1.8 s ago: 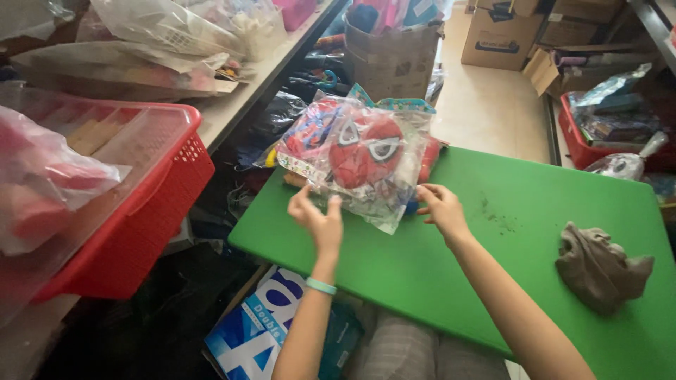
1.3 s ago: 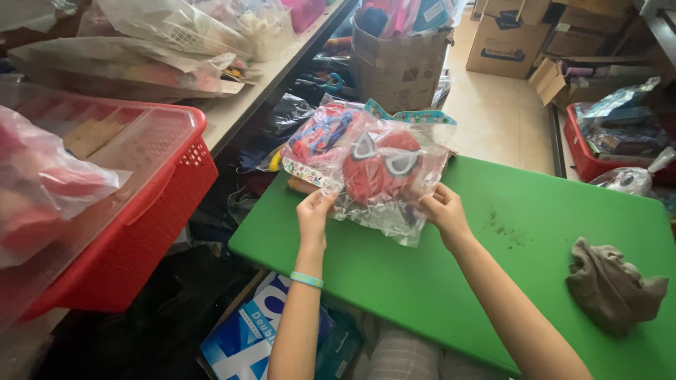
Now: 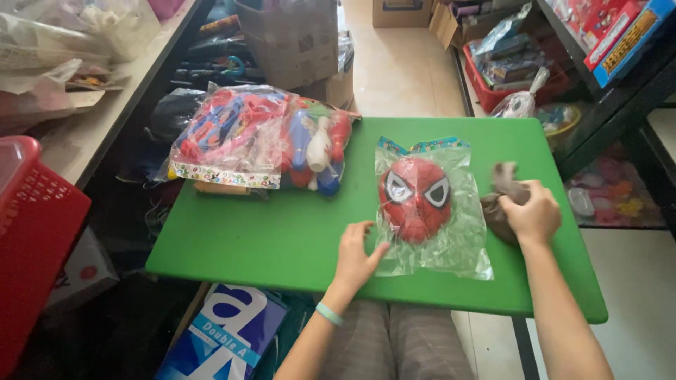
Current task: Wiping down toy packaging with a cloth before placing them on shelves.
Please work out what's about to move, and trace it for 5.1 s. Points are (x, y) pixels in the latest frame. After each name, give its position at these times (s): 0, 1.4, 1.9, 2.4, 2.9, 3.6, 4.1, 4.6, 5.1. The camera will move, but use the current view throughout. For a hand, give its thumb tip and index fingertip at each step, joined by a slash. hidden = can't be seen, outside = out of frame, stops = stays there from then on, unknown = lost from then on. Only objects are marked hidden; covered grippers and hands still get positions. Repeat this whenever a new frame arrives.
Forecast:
bagged Spider-Man mask: (418, 203) (418, 203) (421, 209) (421, 207) (423, 207) (424, 212) stops
brown cloth: (505, 206) (423, 202) (428, 186) (407, 182) (441, 171) (407, 157) (458, 167) (391, 163) (410, 189)
left hand: (389, 246)/(376, 228) (375, 163)/(367, 158) (383, 162)/(379, 159) (376, 163)/(374, 166) stops
right hand: (503, 197)/(522, 186) (410, 201)/(409, 183) (416, 176)/(411, 158) (393, 172)/(388, 165) (426, 159)/(437, 154) (412, 161)/(396, 151) (461, 176)/(455, 167) (404, 165)/(389, 155) (396, 206)/(392, 199)

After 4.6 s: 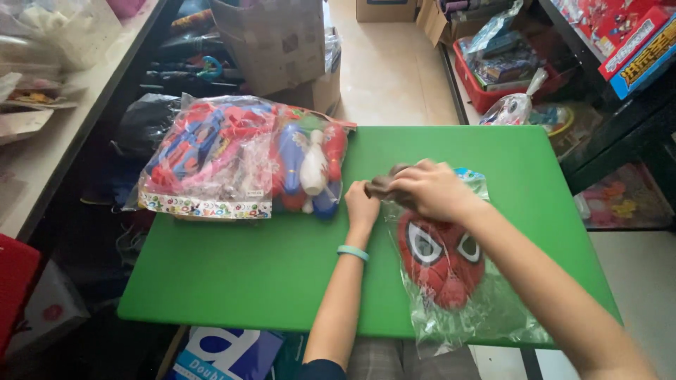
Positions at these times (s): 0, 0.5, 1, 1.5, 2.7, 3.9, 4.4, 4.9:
bagged Spider-Man mask: (444, 253) (443, 257) (445, 247) (444, 254) (442, 254) (443, 236) (438, 225) (434, 215)
brown cloth: (393, 188) (413, 215) (419, 264) (455, 208) (430, 229) (535, 371) (496, 347) (501, 344)
left hand: (376, 189)/(372, 185) (373, 187)/(371, 188) (375, 185)/(373, 188) (373, 187)/(372, 189) (371, 182)/(368, 184) (398, 221)/(378, 190) stops
right hand: (410, 193)/(394, 183) (402, 237)/(396, 229) (411, 256)/(396, 249) (444, 192)/(447, 185) (419, 222)/(421, 209) (492, 351)/(471, 296) (466, 326)/(463, 258) (469, 323)/(456, 256)

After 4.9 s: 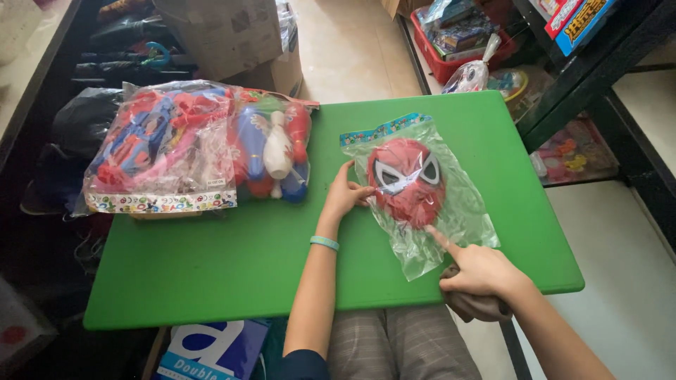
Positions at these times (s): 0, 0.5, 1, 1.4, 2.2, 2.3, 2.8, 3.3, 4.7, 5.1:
bagged Spider-Man mask: (408, 186) (407, 195) (417, 186) (413, 188) (407, 195) (405, 194) (408, 191) (412, 195) (415, 200) (448, 165)
brown cloth: (475, 302) (394, 168) (383, 202) (409, 252) (404, 173) (416, 179) (453, 228) (428, 150) (483, 209) (451, 215)
left hand: (372, 190)/(353, 162) (362, 172)/(356, 170) (357, 176)/(358, 175) (355, 176)/(356, 176) (357, 173)/(355, 180) (357, 173)/(356, 181) (357, 174)/(356, 182) (359, 175)/(355, 182) (422, 212)/(387, 186) (403, 185)/(428, 179)
right hand: (446, 286)/(431, 224) (379, 159)/(380, 139) (379, 224)/(380, 205) (412, 275)/(407, 258) (398, 177)/(400, 162) (409, 179)/(412, 166) (449, 240)/(453, 223) (425, 137)/(431, 124) (487, 191)/(480, 194) (439, 214)/(434, 167)

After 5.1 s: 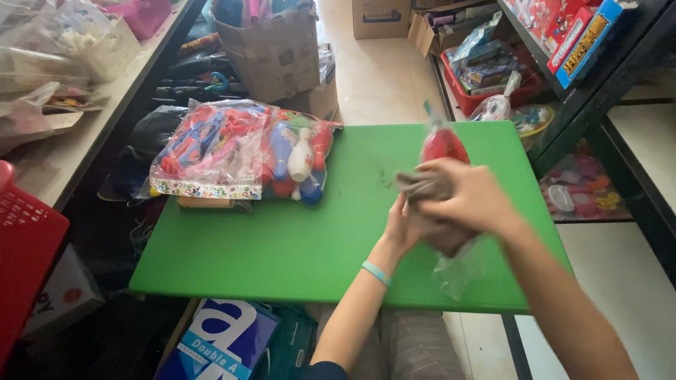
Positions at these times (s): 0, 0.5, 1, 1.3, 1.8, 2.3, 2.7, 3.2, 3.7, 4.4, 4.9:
bagged Spider-Man mask: (446, 174) (420, 212) (424, 226) (432, 231) (433, 237) (431, 233) (433, 234) (423, 233) (416, 223) (418, 227) (417, 220)
brown cloth: (435, 209) (444, 189) (414, 218) (415, 214) (360, 181) (396, 175) (438, 172) (356, 188) (371, 247) (385, 179) (409, 216)
left hand: (404, 190)/(428, 187) (363, 173)/(373, 177) (368, 184)/(366, 177) (363, 178)/(367, 181) (359, 185)/(364, 176) (359, 175)/(361, 180) (359, 174)/(362, 177) (352, 173)/(357, 175) (343, 171)/(346, 173) (375, 189)/(364, 179) (375, 188)/(364, 179)
right hand: (424, 207)/(422, 168) (436, 179)/(431, 161) (412, 227)/(400, 214) (408, 219)/(396, 207) (357, 178)/(349, 170) (393, 174)/(392, 163) (427, 163)/(429, 152) (360, 206)/(356, 189) (388, 273)/(379, 254) (387, 188)/(382, 173) (418, 242)/(410, 224)

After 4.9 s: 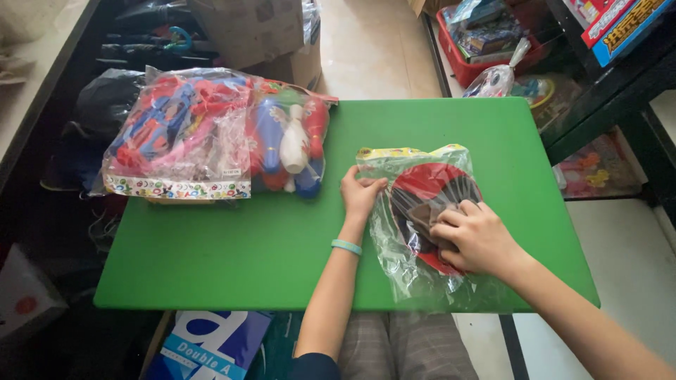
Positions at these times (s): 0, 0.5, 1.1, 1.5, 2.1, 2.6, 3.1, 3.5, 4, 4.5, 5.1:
bagged Spider-Man mask: (431, 220) (436, 214) (410, 212) (406, 199) (408, 204) (411, 203) (421, 202) (443, 184) (537, 159) outside outside
brown cloth: (435, 224) (447, 160) (474, 247) (385, 231) (489, 261) (547, 227) stops
left hand: (384, 182)/(371, 170) (381, 175)/(365, 164) (362, 169)/(345, 162) (342, 164)/(352, 164) (344, 168)/(346, 172) (370, 202)/(347, 177) (401, 209)/(372, 162) (375, 192)/(369, 180) (450, 222)/(439, 179) outside outside
right hand: (443, 252)/(434, 231) (450, 162)/(443, 145) (481, 264)/(470, 242) (389, 255)/(380, 236) (487, 271)/(478, 250) (453, 252)/(461, 227) (410, 254)/(430, 229) (448, 208)/(453, 202) (603, 197)/(608, 202) outside outside

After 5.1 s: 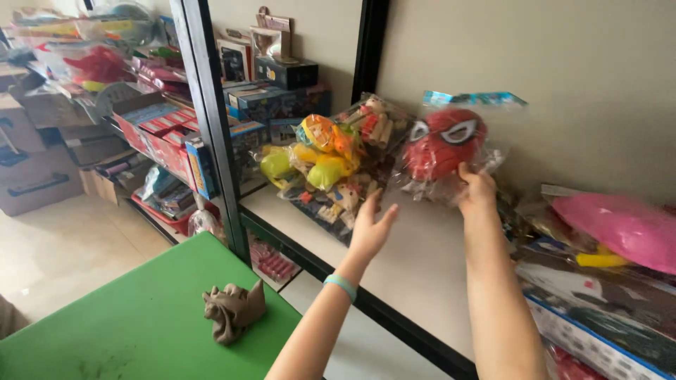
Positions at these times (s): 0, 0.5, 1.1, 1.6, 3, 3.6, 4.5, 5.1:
bagged Spider-Man mask: (446, 145) (440, 152) (436, 174) hidden hidden hidden hidden hidden
brown cloth: (235, 309) (235, 309) (235, 309) (235, 309) (235, 309) (235, 309) (145, 360) (111, 336)
bagged red and blue toy gun: outside outside outside outside outside (168, 350) outside (149, 364)
left hand: (395, 208)/(379, 189) (433, 202)/(417, 181) (363, 231)/(345, 195) outside outside outside (148, 349)/(146, 342) (76, 334)/(79, 338)
right hand: (462, 165)/(465, 156) (454, 171)/(487, 180) (396, 185)/(427, 160) outside/(113, 317) (60, 314)/(19, 301) (238, 319)/(237, 320) (125, 379)/(122, 342) (96, 333)/(103, 312)

